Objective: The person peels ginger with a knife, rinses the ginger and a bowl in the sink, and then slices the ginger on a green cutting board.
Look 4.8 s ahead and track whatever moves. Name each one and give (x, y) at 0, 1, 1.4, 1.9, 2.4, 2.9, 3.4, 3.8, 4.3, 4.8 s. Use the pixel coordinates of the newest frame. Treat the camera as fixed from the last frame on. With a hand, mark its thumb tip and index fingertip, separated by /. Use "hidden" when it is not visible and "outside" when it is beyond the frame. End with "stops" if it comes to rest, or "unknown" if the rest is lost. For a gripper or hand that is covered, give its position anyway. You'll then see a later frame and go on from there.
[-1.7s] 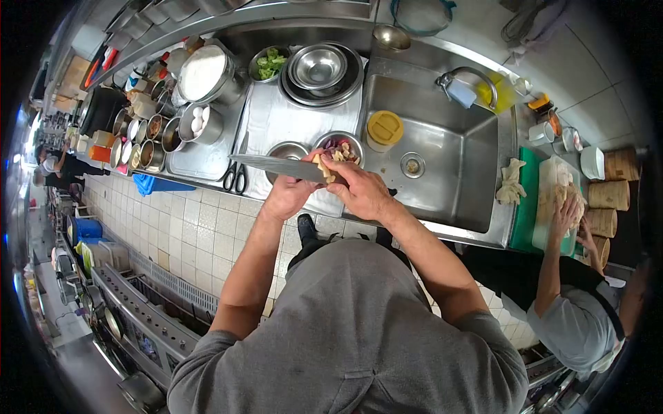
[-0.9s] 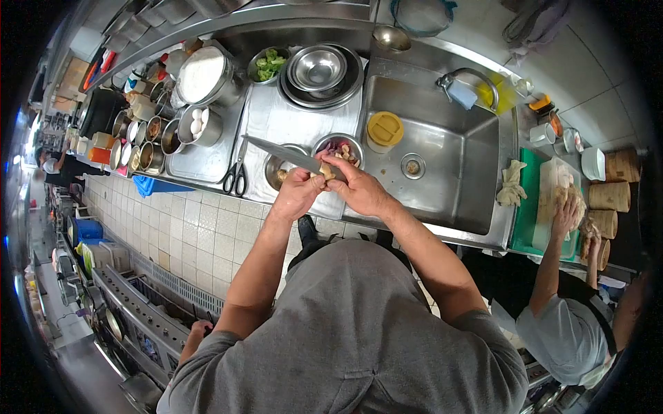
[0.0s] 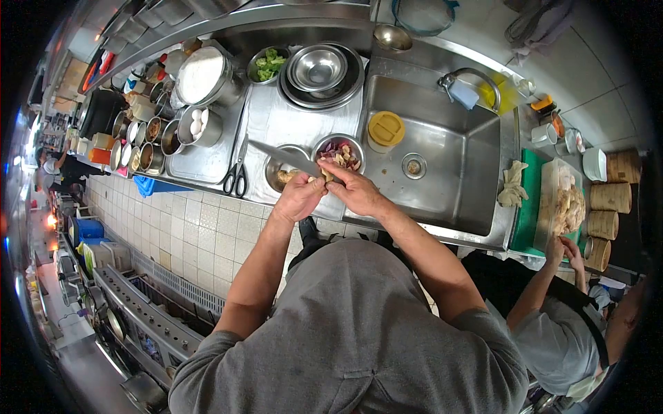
long kitchen knife with black handle: (310, 167) (387, 199) (380, 190) (315, 197) (310, 193) (315, 185) (315, 189) (316, 185) (314, 177) (329, 147)
short pale chunk of ginger: (325, 177) (325, 171) (325, 169) (314, 168) (316, 170) (324, 169) (326, 169) (329, 167) (329, 166) (317, 171)
left hand: (320, 175)/(327, 164) (320, 179)/(333, 150) (325, 172)/(327, 145) (299, 175)/(309, 144) (302, 178)/(313, 148) (316, 187)/(324, 155) (323, 183)/(327, 151) (325, 189)/(325, 152) (325, 185)/(328, 155) (315, 176)/(322, 157)
right hand: (328, 185)/(321, 160) (405, 217)/(411, 177) (389, 212)/(403, 177) (335, 216)/(343, 162) (330, 210)/(338, 156) (337, 207)/(342, 165) (338, 207)/(339, 163) (339, 203)/(341, 160) (337, 198)/(339, 162) (341, 164)/(341, 147)

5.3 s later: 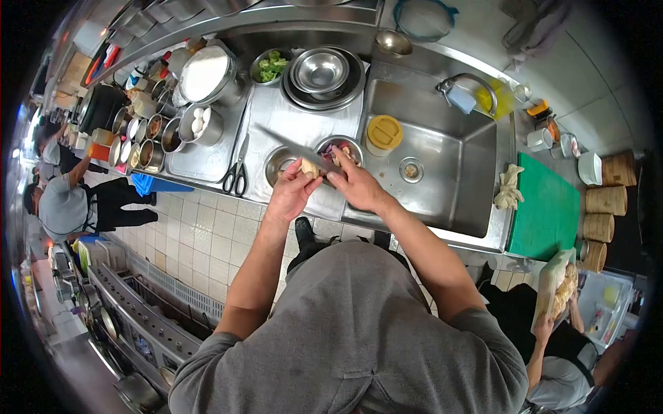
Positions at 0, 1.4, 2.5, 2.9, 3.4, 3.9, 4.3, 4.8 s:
long kitchen knife with black handle: (319, 161) (310, 176) (327, 150) (331, 149) (329, 150) (337, 149) (345, 149) (360, 148)
short pale chunk of ginger: (310, 168) hidden (279, 163) (282, 161) hidden hidden hidden hidden
large knobbly piece of ginger: (287, 177) (287, 177) (287, 177) (287, 177) (290, 174) (275, 160) (307, 163) (319, 168)
left hand: (308, 170)/(310, 153) (319, 190)/(324, 160) (277, 167)/(276, 151) (278, 164)/(276, 152) (288, 177)/(297, 159) (267, 161)/(275, 137) (304, 167)/(303, 141) (300, 166)/(308, 144)
right hand: (332, 172)/(339, 146) (330, 194)/(328, 162) (338, 167)/(341, 155) (340, 166)/(343, 152) (339, 163)/(346, 145) (343, 168)/(345, 156) (354, 168)/(345, 180) (373, 172)/(361, 165)

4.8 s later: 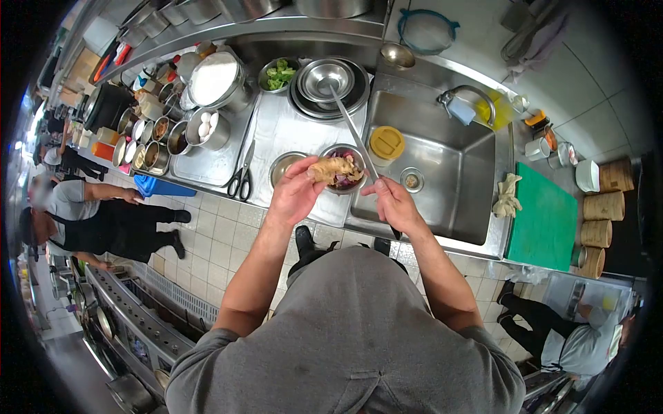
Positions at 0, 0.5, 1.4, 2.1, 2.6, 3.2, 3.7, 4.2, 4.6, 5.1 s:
long kitchen knife with black handle: (365, 155) (473, 226) (521, 257) (526, 241) (536, 225) (378, 180) (356, 160) (369, 160) (339, 193) (328, 187)
large knobbly piece of ginger: (330, 169) (427, 205) (522, 230) (493, 220) hidden hidden hidden (330, 193) (331, 172) (328, 176)
small knob of ginger: hidden hidden (537, 241) (537, 237) (528, 232) (426, 184) (305, 143) stops
left hand: (308, 171)/(316, 150) (425, 207)/(429, 194) (522, 232)/(526, 224) (497, 223)/(496, 210) (457, 227)/(455, 216) (329, 168)/(330, 163) (310, 166)/(309, 160) (330, 196)/(340, 182) (324, 173)/(330, 159) (324, 181)/(329, 170)
right hand: (378, 178)/(366, 172) (470, 232)/(473, 219) (513, 275)/(515, 273) (523, 250)/(525, 253) (524, 230)/(534, 228) (374, 197)/(380, 193) (363, 191)/(371, 179) (374, 182)/(373, 169) (362, 206)/(362, 181) (351, 200)/(351, 174)

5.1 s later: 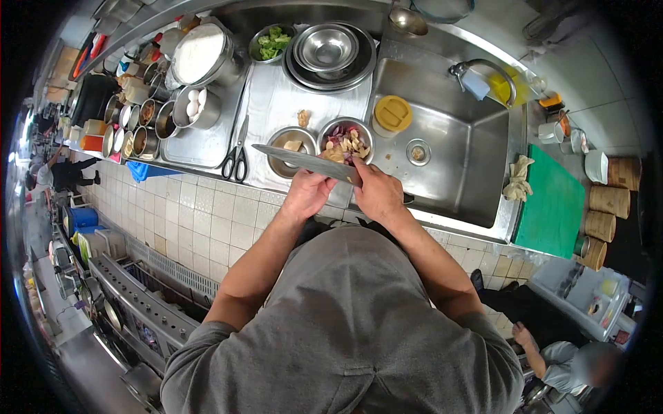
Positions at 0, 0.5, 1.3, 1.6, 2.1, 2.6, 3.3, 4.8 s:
long kitchen knife with black handle: (331, 170) (361, 162) (338, 170) (367, 164) (338, 167) (351, 165) (340, 167) (336, 165)
large knobbly piece of ginger: (331, 156) (324, 160) (334, 157) (319, 162) (332, 154) (335, 154) (339, 154) (339, 150)
left hand: (327, 164)/(332, 149) (317, 162)/(327, 153) (330, 165)/(332, 150) (314, 163)/(322, 153) (327, 160)/(332, 144) (327, 161)/(331, 150) (337, 161)/(339, 145) (333, 157)/(336, 139)
right hand: (358, 184)/(358, 155) (384, 174)/(379, 155) (365, 179)/(359, 152) (388, 176)/(382, 155) (365, 181)/(361, 154) (373, 175)/(368, 151) (363, 175)/(358, 151) (362, 177)/(356, 145)

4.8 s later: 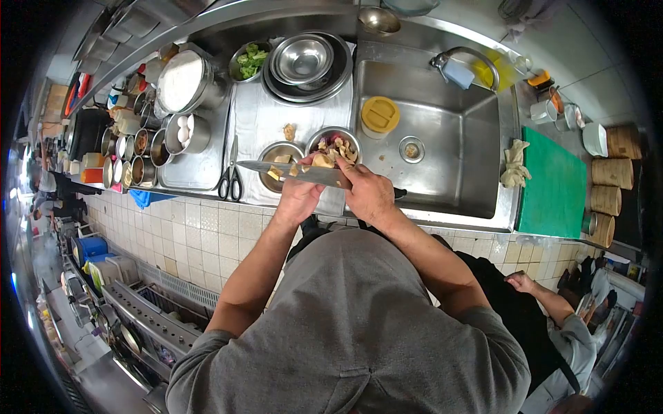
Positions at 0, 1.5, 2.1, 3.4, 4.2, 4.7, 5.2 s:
long kitchen knife with black handle: (321, 176) (327, 176) (356, 170) (330, 173) (352, 166) (341, 170) (358, 162)
large knobbly piece of ginger: (322, 161) (325, 164) (316, 175) (321, 162) (328, 171) (327, 168) (325, 166)
left hand: (317, 170)/(318, 151) (321, 172)/(323, 154) (314, 177)/(317, 160) (322, 169)/(324, 156) (322, 175)/(328, 160) (331, 168)/(333, 156) (327, 168)/(332, 146)
right hand: (349, 185)/(339, 154) (354, 182)/(345, 156) (374, 178)/(368, 160) (354, 180)/(346, 157) (369, 175)/(361, 154) (360, 177)/(354, 158) (377, 174)/(374, 158)

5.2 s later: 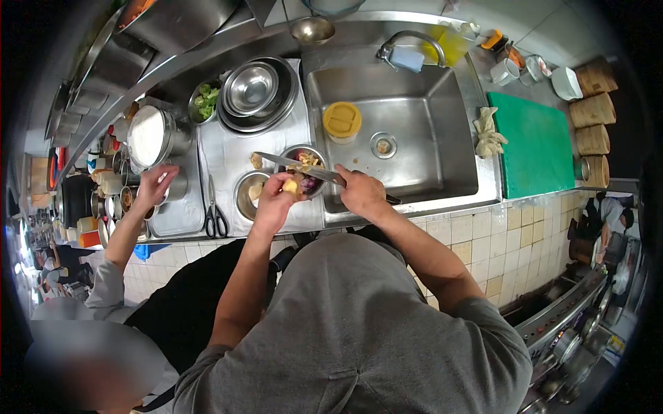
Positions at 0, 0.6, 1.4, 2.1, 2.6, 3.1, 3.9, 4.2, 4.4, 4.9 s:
long kitchen knife with black handle: (323, 174) (367, 184) (392, 182) (390, 157) (329, 190) (304, 192) (305, 191) (319, 187) (324, 187) (329, 181)
large knobbly piece of ginger: (291, 186) (297, 184) (305, 182) (358, 167) (315, 173) (302, 180) (301, 179) (300, 181) stops
left hand: (293, 188)/(293, 166) (322, 201)/(329, 163) (307, 182)/(312, 168) (352, 165)/(364, 151) (319, 178)/(316, 158) (303, 187)/(298, 173) (297, 185)/(293, 169) (298, 188)/(299, 175) (298, 190)/(298, 178) (298, 187)/(294, 173)
right hand: (344, 182)/(338, 166) (386, 192)/(388, 161) (407, 197)/(410, 184) (399, 181)/(397, 170) (351, 198)/(349, 178) (329, 196)/(322, 174) (331, 194)/(320, 173) (340, 190)/(329, 174) (347, 189)/(335, 174) (348, 188)/(337, 173)

